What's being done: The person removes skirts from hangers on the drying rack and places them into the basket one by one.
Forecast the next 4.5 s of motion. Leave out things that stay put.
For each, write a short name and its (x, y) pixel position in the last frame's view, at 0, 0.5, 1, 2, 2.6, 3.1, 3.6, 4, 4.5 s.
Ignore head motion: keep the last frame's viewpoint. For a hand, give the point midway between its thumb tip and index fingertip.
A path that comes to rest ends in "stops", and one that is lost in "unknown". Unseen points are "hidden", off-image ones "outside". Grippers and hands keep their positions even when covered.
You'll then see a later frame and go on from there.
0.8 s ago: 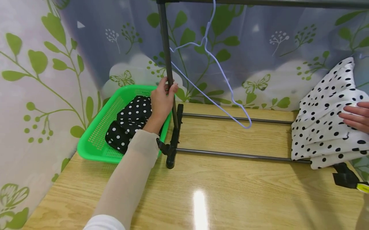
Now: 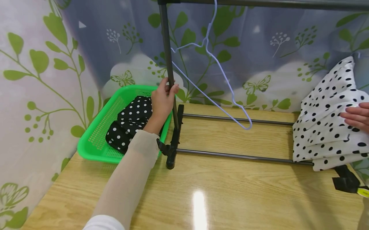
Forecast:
white skirt with black polka dots: (329, 120) (328, 118) (323, 114) (295, 112) (294, 110) (294, 109) (295, 109) (297, 108) (297, 106)
left hand: (178, 84) (178, 84) (177, 84) (178, 85) (189, 80) (198, 76) (204, 75) (209, 71) (217, 70)
right hand: (361, 101) (359, 105) (355, 105) (330, 107) (333, 106) stops

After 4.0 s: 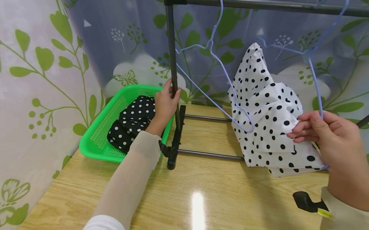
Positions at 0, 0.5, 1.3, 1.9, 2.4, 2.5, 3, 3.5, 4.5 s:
white skirt with black polka dots: (266, 118) (266, 116) (253, 117) (250, 118) stops
blue wire hanger: (308, 58) (310, 59) (293, 63) (288, 65) (288, 65) (287, 65) (290, 65) stops
left hand: (180, 85) (188, 83) (188, 84) (189, 85) (187, 85) (187, 85) (181, 81) (189, 96) (203, 120)
right hand: (298, 117) (298, 117) (286, 122) (282, 124) (282, 125) (282, 125) (282, 127) (285, 129) (287, 130)

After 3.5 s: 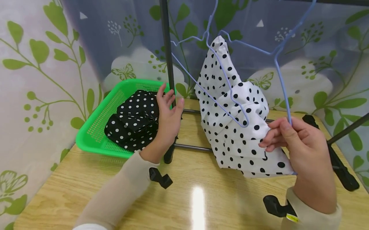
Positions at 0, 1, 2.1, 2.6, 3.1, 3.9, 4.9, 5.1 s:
blue wire hanger: (276, 59) (277, 59) (278, 58) (282, 57) (284, 57) (285, 59) (280, 60) (282, 59)
left hand: (175, 92) (192, 117) (198, 120) (199, 120) (195, 119) (200, 122) stops
right hand: (270, 126) (272, 127) (274, 127) (277, 126) stops

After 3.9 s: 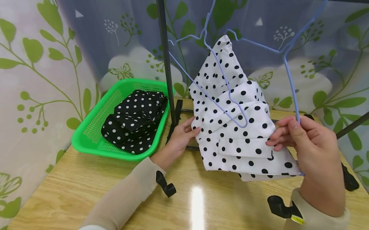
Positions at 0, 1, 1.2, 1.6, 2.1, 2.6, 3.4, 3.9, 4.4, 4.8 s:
white skirt with black polka dots: (233, 115) (232, 116) (232, 115) (232, 116) (226, 117) (228, 119) (228, 118) (226, 117) (224, 115) (223, 115)
blue wire hanger: (285, 57) (280, 58) (282, 57) (278, 58) (278, 60) (281, 60) (285, 61) (286, 61) (285, 63) (283, 66)
left hand: (198, 122) (198, 125) (196, 124) (194, 125) (196, 127) (196, 127) (188, 127) (188, 125) (186, 123) (183, 124)
right hand: (278, 123) (276, 124) (276, 124) (276, 124) (272, 119) (278, 121) (284, 116) (285, 114) (285, 112) (283, 110)

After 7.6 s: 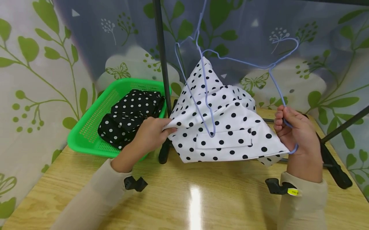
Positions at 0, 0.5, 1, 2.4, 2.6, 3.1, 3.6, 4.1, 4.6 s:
left hand: (175, 130) (175, 131) (173, 133) (169, 132) (168, 132) (163, 132) stops

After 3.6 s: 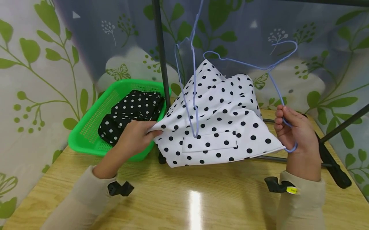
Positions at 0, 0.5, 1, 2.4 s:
blue wire hanger: (269, 72) (270, 73) (274, 72) (283, 72)
left hand: (161, 133) (162, 132) (161, 131) (146, 121)
right hand: (276, 109) (277, 109) (281, 110) (287, 113)

